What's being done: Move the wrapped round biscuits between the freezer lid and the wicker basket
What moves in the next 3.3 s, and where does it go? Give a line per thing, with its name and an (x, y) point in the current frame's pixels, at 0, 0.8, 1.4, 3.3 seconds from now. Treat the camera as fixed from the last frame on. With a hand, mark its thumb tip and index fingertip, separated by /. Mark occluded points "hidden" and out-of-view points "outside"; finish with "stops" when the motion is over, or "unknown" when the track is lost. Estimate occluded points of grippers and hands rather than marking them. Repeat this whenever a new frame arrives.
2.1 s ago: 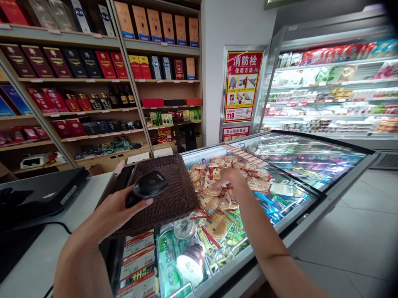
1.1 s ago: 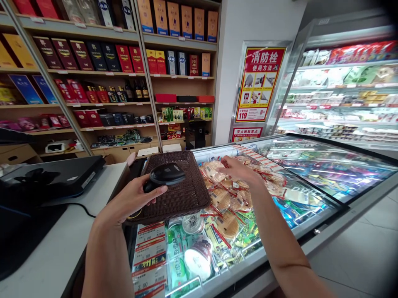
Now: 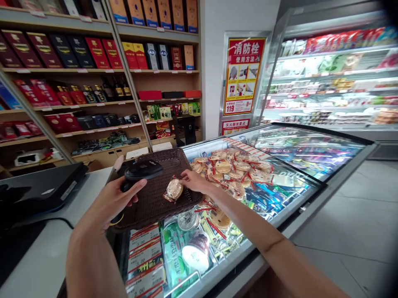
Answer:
black handheld barcode scanner: (142, 171) (151, 171) (161, 173) (153, 174)
wrapped round biscuit: hidden (215, 152) (182, 168) (164, 182)
left hand: (149, 180)/(139, 189) (156, 183)/(146, 188) (164, 185)/(152, 187) (157, 182)/(146, 189)
right hand: (180, 179)/(182, 176) (215, 153)/(211, 147) (187, 158)/(187, 153) unknown

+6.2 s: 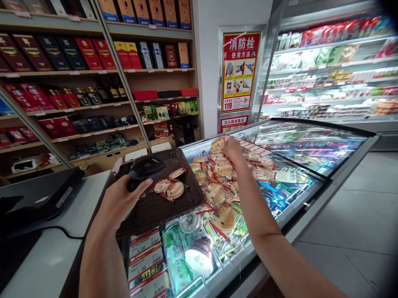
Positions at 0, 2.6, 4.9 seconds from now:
black handheld barcode scanner: (146, 169) (154, 169) (157, 172)
wrapped round biscuit: (218, 146) (178, 183) (178, 183)
wrapped round biscuit: (223, 168) hidden (176, 185)
left hand: (153, 179)/(144, 186) (160, 182)/(151, 187) (162, 184)/(153, 189)

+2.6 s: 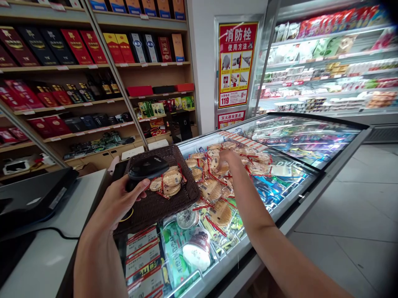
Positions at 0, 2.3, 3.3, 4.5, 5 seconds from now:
wrapped round biscuit: hidden (211, 167) (195, 155) (179, 175) (154, 199)

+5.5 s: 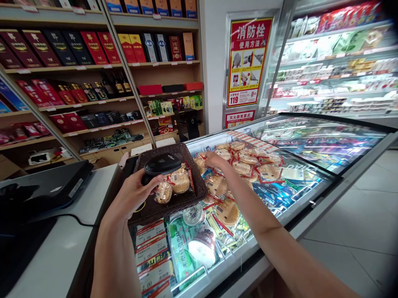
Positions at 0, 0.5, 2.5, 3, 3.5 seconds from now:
wrapped round biscuit: (201, 164) (199, 153) (183, 167) stops
wrapped round biscuit: hidden hidden (223, 148) (214, 150) (205, 151)
right hand: (206, 167)/(205, 159) (206, 149)/(205, 146) unknown

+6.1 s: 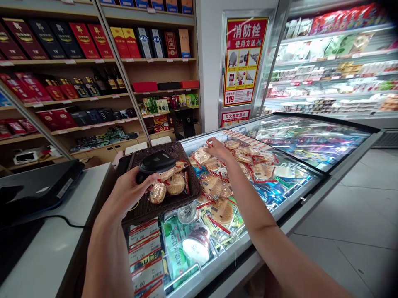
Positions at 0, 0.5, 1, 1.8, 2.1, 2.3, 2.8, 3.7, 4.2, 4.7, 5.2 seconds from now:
wrapped round biscuit: (202, 155) (192, 156) (185, 170) (166, 182) stops
wrapped round biscuit: hidden hidden hidden (211, 165) (211, 165) (211, 165) (204, 162) (188, 154) (186, 153) (186, 155) (182, 159)
right hand: (205, 150)/(207, 142) (196, 150)/(197, 143) (190, 164)/(189, 156) (197, 159)/(196, 154) (208, 162)/(211, 155) unknown

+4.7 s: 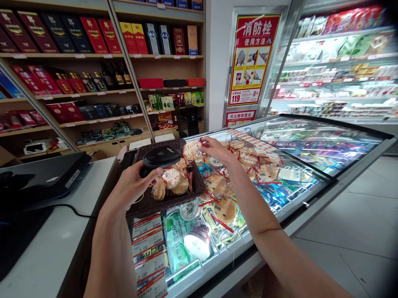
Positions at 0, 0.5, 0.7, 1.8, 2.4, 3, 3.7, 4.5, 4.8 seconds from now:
black handheld barcode scanner: (161, 158) (165, 161) (164, 160) (164, 159) (166, 160) (167, 162) (161, 159) (168, 161) (172, 162)
wrapped round biscuit: (193, 151) (188, 154) (188, 156) (171, 183) (171, 183) (171, 183) hidden hidden hidden
wrapped round biscuit: hidden hidden hidden (222, 153) (195, 152) (190, 154) (169, 187) stops
wrapped round biscuit: (216, 185) (216, 185) (216, 185) (216, 185) (216, 185) (216, 185) (216, 185) (215, 157) (210, 156)
left hand: (163, 168)/(155, 176) (168, 171)/(159, 177) (167, 171)/(158, 177) (168, 169)/(158, 176) (170, 169)/(162, 175) (172, 173)/(162, 178) (167, 169)/(155, 177) (172, 170)/(160, 178) (176, 171)/(165, 177)
right hand: (198, 148)/(199, 145) (195, 149)/(195, 148) (193, 151)/(193, 149) (218, 155)/(223, 147) (199, 147)/(204, 147) (196, 148)/(200, 148) (197, 157)/(197, 158) (217, 145)/(218, 148) (212, 143)/(215, 147)

